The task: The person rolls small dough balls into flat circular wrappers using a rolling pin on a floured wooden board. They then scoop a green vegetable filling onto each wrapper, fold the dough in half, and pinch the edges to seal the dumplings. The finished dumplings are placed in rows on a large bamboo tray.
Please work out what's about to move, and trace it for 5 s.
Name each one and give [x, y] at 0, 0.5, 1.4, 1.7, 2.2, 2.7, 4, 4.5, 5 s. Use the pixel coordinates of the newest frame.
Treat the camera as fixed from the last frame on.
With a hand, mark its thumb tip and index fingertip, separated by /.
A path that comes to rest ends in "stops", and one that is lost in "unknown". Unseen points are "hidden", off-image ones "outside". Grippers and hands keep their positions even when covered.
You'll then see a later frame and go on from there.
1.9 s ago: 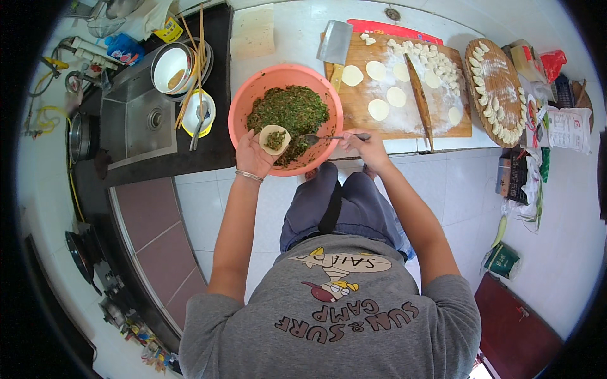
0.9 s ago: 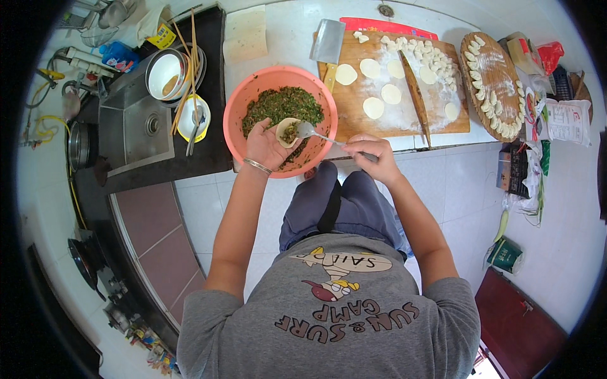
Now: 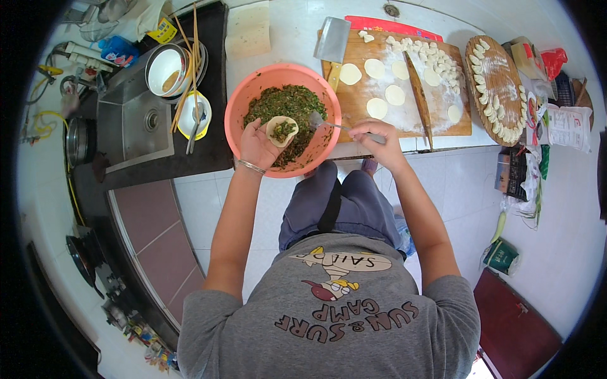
metal fork: [347, 129] [329, 133] [329, 145] [329, 148] [329, 154] stops
dumpling wrapper with green filling: [282, 131] [285, 131] [300, 124] [338, 116] [443, 135] [468, 140] [491, 138] stops
left hand: [259, 119]/[281, 114] [263, 118]/[287, 113] [272, 110]/[298, 103] [308, 101]/[339, 99] [426, 110]/[447, 120] [464, 126]/[470, 132] [488, 120]/[494, 129] stops
right hand: [361, 136]/[351, 134] [343, 139]/[336, 135] [335, 155]/[328, 145] [352, 168]/[351, 143] [449, 155]/[454, 149] [477, 149]/[481, 146] [496, 146]/[499, 143] stops

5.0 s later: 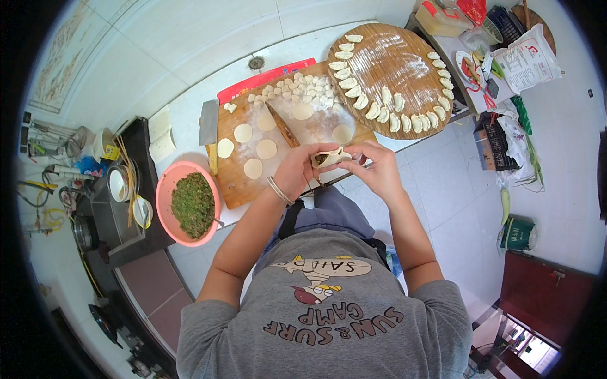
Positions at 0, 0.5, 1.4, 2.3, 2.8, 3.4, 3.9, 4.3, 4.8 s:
dumpling wrapper with green filling: [330, 158] [329, 161] [337, 156] [341, 167] [344, 171] [344, 172] [346, 169] [342, 157] [335, 135]
left hand: [315, 144]/[337, 147] [320, 148]/[339, 149] [315, 136]/[347, 138] [331, 143]/[350, 148] [329, 143]/[355, 152] [329, 143]/[356, 155] [329, 139]/[357, 156] [315, 124]/[353, 136] [302, 120]/[343, 119]
right hand: [345, 161]/[347, 155] [345, 160]/[349, 156] [347, 157]/[346, 145] [348, 161]/[347, 153] [347, 162]/[344, 155] [347, 162]/[344, 155] [349, 158]/[343, 150] [349, 149]/[344, 134] [352, 156]/[353, 148]

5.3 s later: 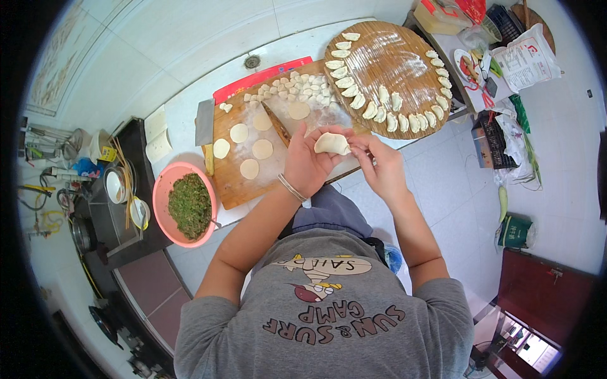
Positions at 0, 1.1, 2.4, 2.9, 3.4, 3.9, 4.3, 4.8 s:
dumpling wrapper with green filling: [332, 144] [347, 157] [351, 152] [352, 151] [353, 154] [359, 159] [364, 162] [368, 162]
left hand: [301, 121]/[339, 128] [322, 129]/[351, 137] [328, 125]/[360, 135] [331, 120]/[363, 135] [341, 127]/[363, 140] [351, 125]/[373, 140] [347, 125]/[378, 149] [352, 124]/[379, 151]
right hand: [355, 149]/[355, 142] [357, 152]/[364, 150] [368, 151]/[364, 145] [371, 147]/[367, 141] [370, 147]/[369, 138] [365, 154]/[368, 149] [379, 150]/[374, 149] [380, 148]/[375, 142]

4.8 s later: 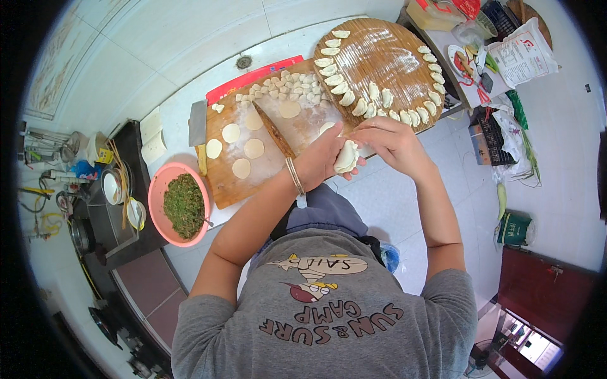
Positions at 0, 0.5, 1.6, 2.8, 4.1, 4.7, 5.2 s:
metal fork: [209, 222] [209, 222] [209, 222] hidden [203, 211] [209, 211] [187, 222]
dumpling wrapper with green filling: [347, 157] [353, 156] [359, 89] [352, 82] stops
round dumpling wrapper: [242, 169] [242, 169] [242, 169] [214, 171] [179, 225] [176, 220] [182, 212]
left hand: [337, 120]/[367, 148] [344, 118]/[371, 148] [314, 102]/[325, 114] [211, 171]/[212, 167] [175, 227]/[178, 217] [169, 220]/[174, 212] [167, 207]/[183, 200]
right hand: [365, 144]/[359, 138] [365, 145]/[358, 140] [357, 82]/[361, 78] [250, 216]/[248, 199] [213, 221]/[208, 215] [215, 205]/[215, 207] [201, 232]/[192, 226]

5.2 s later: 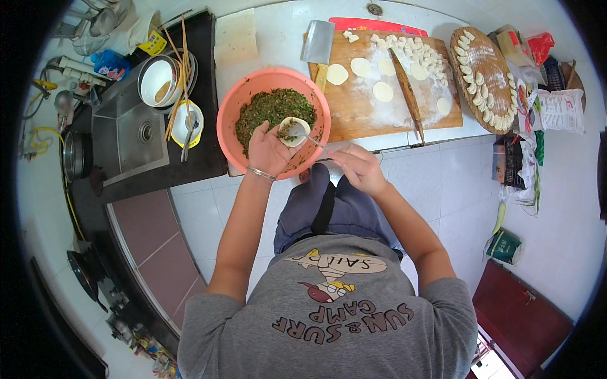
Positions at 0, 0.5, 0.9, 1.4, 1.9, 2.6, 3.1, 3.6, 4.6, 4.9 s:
metal fork: [321, 145] [339, 133] [322, 141] [330, 135] [336, 139] [329, 135] [325, 137] [315, 139] stops
round dumpling wrapper: [294, 132] [283, 135] [288, 136] [289, 135] [290, 137] [293, 131] [291, 131] [297, 132] [453, 132] [477, 133]
left hand: [267, 121]/[294, 117] [261, 122]/[284, 118] [262, 121]/[291, 121] [258, 122]/[290, 117] [261, 122]/[292, 120] [264, 120]/[295, 114] [262, 121]/[291, 114] [266, 121]/[293, 112] [422, 128]/[424, 118] [442, 111]/[445, 114]
right hand: [337, 163]/[330, 152] [359, 147]/[351, 140] [348, 152]/[334, 145] [358, 146]/[347, 140] [360, 141]/[348, 137] [357, 153]/[346, 144] [352, 151]/[343, 143] [326, 153]/[320, 142] [432, 142]/[436, 138] [453, 132]/[457, 129]

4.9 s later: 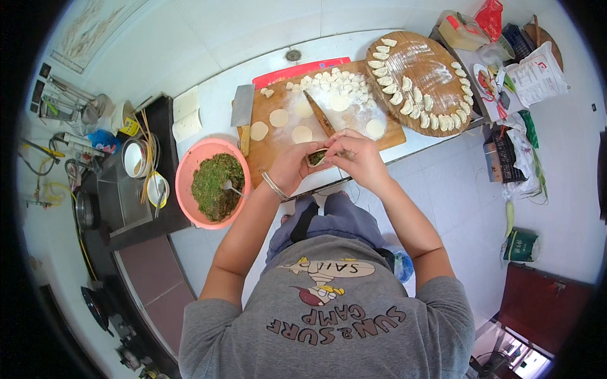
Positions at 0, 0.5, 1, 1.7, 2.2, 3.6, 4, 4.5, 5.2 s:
round dumpling wrapper: [318, 157] [330, 147] [340, 131] [350, 137] [352, 143] [350, 135] [351, 136] [353, 139] [355, 145]
left hand: [313, 143]/[329, 143] [331, 134]/[345, 133] [316, 120]/[337, 120] [337, 131]/[351, 127] [341, 139]/[352, 135] [333, 127]/[358, 123] [337, 130]/[357, 126] [340, 133]/[357, 128] [345, 136]/[359, 136]
right hand: [330, 160]/[331, 155] [342, 145]/[342, 137] [362, 135]/[365, 127] [367, 138]/[372, 133] [369, 144]/[370, 140] [364, 140]/[364, 134] stops

